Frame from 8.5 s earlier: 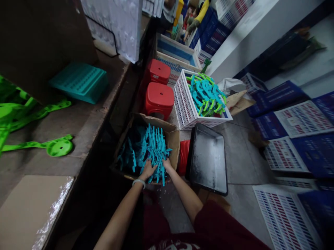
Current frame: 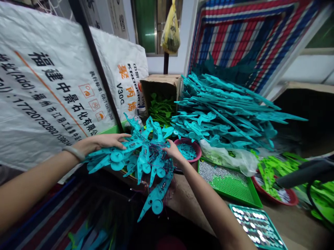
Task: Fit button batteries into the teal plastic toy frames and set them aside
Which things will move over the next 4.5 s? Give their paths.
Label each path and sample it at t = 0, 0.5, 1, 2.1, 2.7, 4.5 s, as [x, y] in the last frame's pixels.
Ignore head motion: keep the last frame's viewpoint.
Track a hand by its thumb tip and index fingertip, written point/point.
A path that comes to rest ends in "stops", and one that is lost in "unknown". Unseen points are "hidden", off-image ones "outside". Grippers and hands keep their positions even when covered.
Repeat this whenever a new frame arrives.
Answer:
bunch of teal toy frames with wires: [137, 153] [139, 153] [140, 150] [138, 156] [138, 163] [138, 163]
left hand: [127, 149]/[133, 137] [131, 147]/[130, 147] [140, 149]/[141, 148] [134, 158]/[133, 150] [200, 216]/[207, 197] [237, 237]/[220, 186]

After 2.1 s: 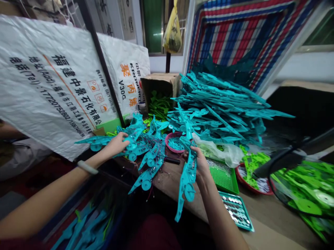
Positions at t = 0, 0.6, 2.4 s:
left hand: [127, 142]/[127, 136] [172, 185]/[180, 172] [186, 189]/[189, 162]
right hand: [190, 146]/[189, 148] [197, 160]/[201, 156] unknown

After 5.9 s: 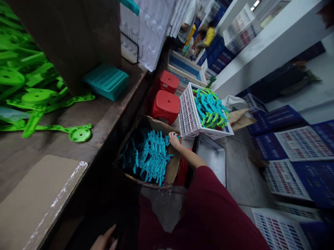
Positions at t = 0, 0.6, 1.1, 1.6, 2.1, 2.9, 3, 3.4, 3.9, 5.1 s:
right hand: [169, 142]/[169, 137] [133, 191]/[124, 190] unknown

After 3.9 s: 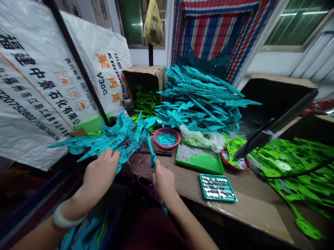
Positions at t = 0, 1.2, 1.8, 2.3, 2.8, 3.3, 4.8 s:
bunch of teal toy frames with wires: [114, 139] [110, 138] [109, 149] [109, 149] [109, 149] hidden hidden
teal toy frame with loose wires: [156, 170] [168, 143] [162, 153] [162, 169] [162, 169] [162, 169] hidden
teal plastic toy frame: hidden hidden [103, 111] [158, 102] [201, 90] hidden outside
left hand: [115, 157]/[116, 159] [130, 150]/[130, 148] [105, 134]/[97, 124] [150, 137]/[146, 119] [177, 149]/[179, 125] outside outside
right hand: [157, 172]/[155, 161] [173, 138]/[172, 135] [168, 150]/[169, 146] [164, 152]/[162, 138] [258, 191]/[251, 169] unknown

